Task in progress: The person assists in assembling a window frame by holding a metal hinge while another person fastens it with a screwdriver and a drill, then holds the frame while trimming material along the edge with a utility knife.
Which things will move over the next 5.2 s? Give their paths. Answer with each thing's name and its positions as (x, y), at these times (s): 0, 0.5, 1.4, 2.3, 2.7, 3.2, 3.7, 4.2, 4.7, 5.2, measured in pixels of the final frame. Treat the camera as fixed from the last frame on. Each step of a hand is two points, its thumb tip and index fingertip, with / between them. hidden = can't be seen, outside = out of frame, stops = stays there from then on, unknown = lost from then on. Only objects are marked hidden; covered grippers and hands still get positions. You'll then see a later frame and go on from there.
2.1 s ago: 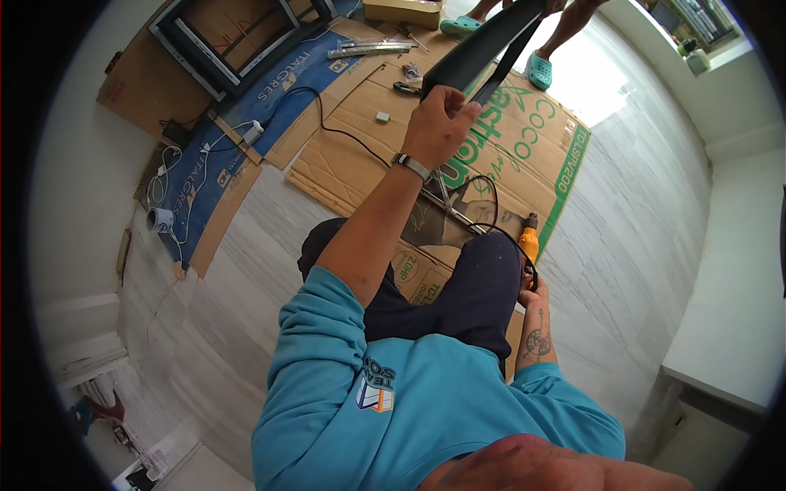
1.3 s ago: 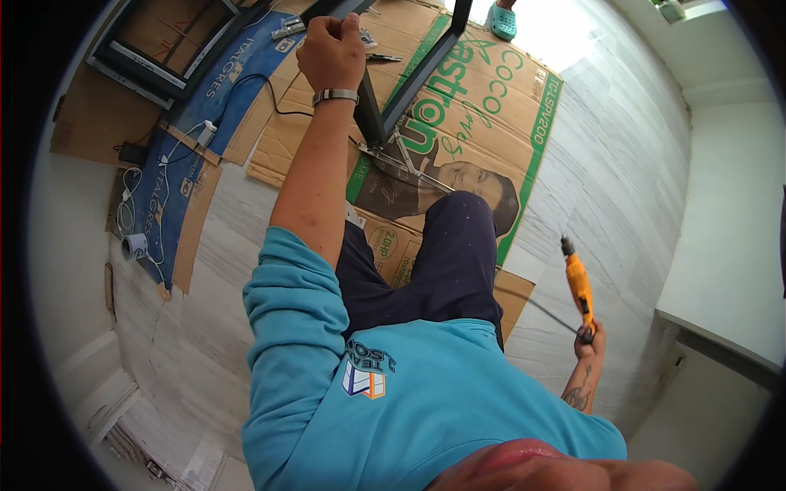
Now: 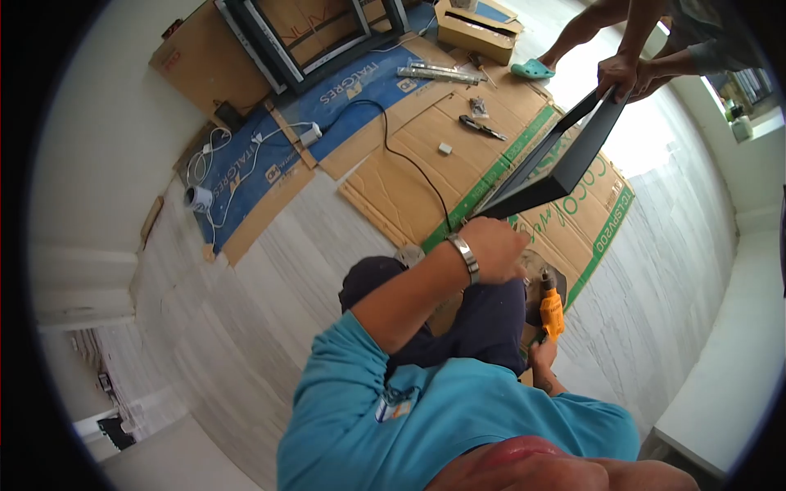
dark metal window frame: (559, 160) (559, 160) (559, 160) (559, 160) (559, 160) (561, 121) (557, 131) (567, 134) (565, 142) (555, 152)
small white block: (445, 149) (445, 149) hidden hidden (545, 200) (541, 160) (551, 155) (556, 162) (554, 170) (562, 178)
black utility knife: (480, 126) (480, 126) (448, 158) (555, 222) (592, 212) (590, 164) (595, 148) (628, 125) (590, 127) (582, 133)
left hand: (521, 276)/(512, 246) (447, 240)/(446, 202) (430, 168)/(428, 152) (539, 251)/(540, 237) (579, 218)/(572, 210) (577, 193)/(565, 153) (564, 172)/(551, 153) (563, 170)/(551, 156) (563, 170)/(551, 154) (560, 172)/(558, 151)
right hand: (537, 340)/(545, 335) (433, 152)/(436, 147) (439, 146)/(447, 144) (546, 258)/(553, 248) (579, 228)/(586, 222) (580, 169)/(586, 162) (567, 157)/(579, 153) (626, 134)/(622, 129) (600, 134)/(583, 119) (593, 125)/(582, 118)

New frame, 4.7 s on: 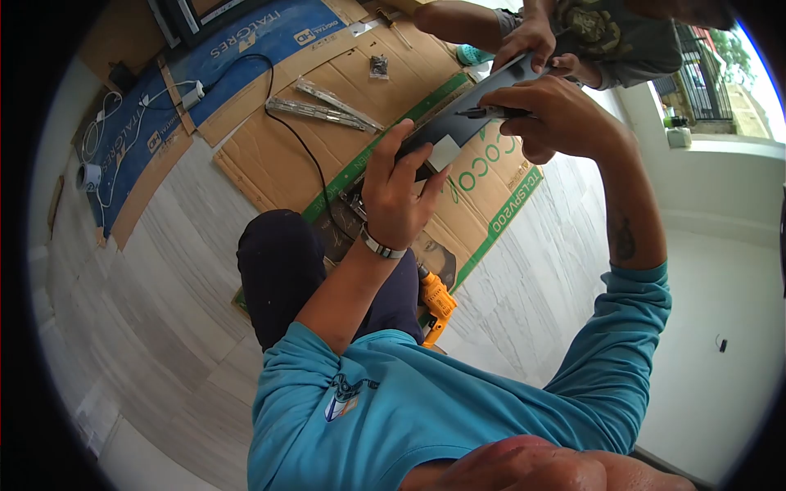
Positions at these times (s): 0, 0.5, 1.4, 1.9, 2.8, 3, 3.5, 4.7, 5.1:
dark metal window frame: (464, 120) (449, 128) (443, 127) (458, 121) (457, 118) (461, 119) (473, 113) (477, 102) (472, 101)
small white block: (443, 152) (445, 152) (446, 147) (451, 148) (443, 140) (444, 135) (458, 130) (485, 112) (482, 111)
black utility knife: (497, 112) (478, 111) (467, 118) (465, 126) (453, 118) (457, 111) (519, 70) (499, 97) (493, 92)
left hand: (442, 171)/(427, 150) (438, 171)/(437, 148) (443, 164)/(447, 147) (443, 166)/(448, 146) (432, 154)/(435, 137) (434, 151)/(437, 132) (458, 145)/(457, 131) (477, 129)/(479, 124) (477, 129)/(475, 120)
right hand: (506, 130)/(486, 106) (499, 115)/(485, 104) (484, 125)/(493, 99) (491, 107)/(492, 101) (491, 91)/(478, 84) (493, 86)/(485, 77) (526, 77)/(531, 65) (511, 96)/(514, 82) (506, 85)/(512, 74)

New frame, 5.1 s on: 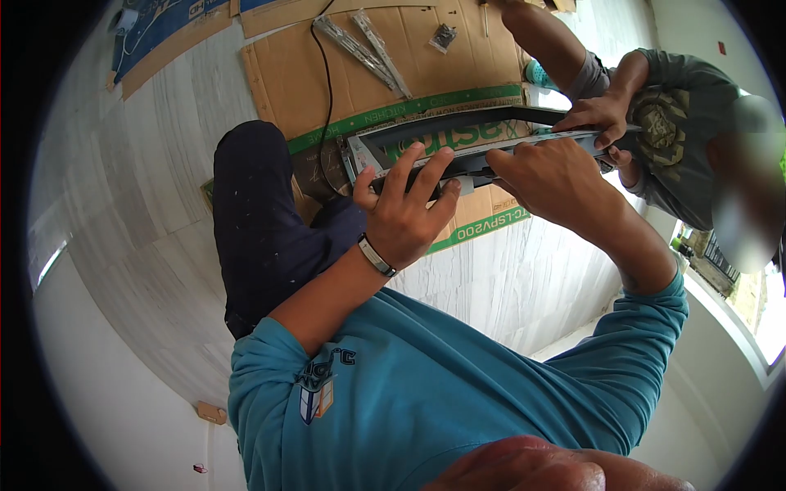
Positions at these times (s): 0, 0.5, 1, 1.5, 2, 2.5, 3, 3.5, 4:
dark metal window frame: (476, 150) (475, 151) (476, 155) (493, 158) (468, 165) stops
small white block: (463, 185) (464, 185) (467, 191) (460, 194) (411, 295) (294, 280) (327, 240) (315, 259) (350, 254)
black utility knife: (486, 174) (488, 171) (488, 180) (568, 193) (403, 251) (405, 239) (415, 242) stops
left hand: (448, 198)/(450, 192) (449, 194)/(450, 192) (452, 198)/(453, 200) (445, 201)/(448, 196) (391, 286)/(403, 293) (287, 268)/(290, 260) (313, 227)/(314, 214) (310, 248)/(314, 235) (293, 288)/(297, 273)
right hand: (504, 176)/(518, 169) (519, 174)/(517, 166) (519, 179)/(517, 170) (551, 201)/(561, 188) (406, 239)/(403, 241) (406, 226)/(408, 225) (435, 222)/(482, 202) (343, 309)/(359, 284) (355, 247)/(355, 244)

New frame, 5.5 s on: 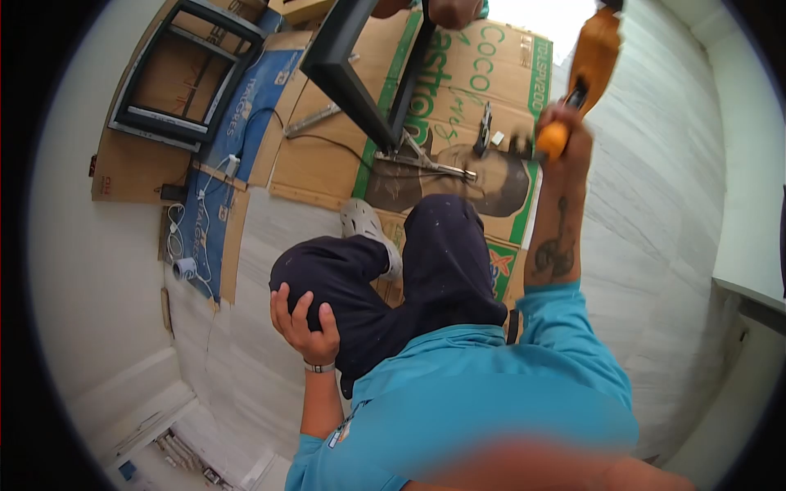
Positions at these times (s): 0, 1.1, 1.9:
orange electric drill: (594, 61) (724, 162) (468, 190)
left hand: (322, 307)/(308, 295) (332, 201)/(319, 187) unknown
right hand: (557, 110)/(558, 113) (686, 199)/(687, 156) (483, 219)/(466, 212)

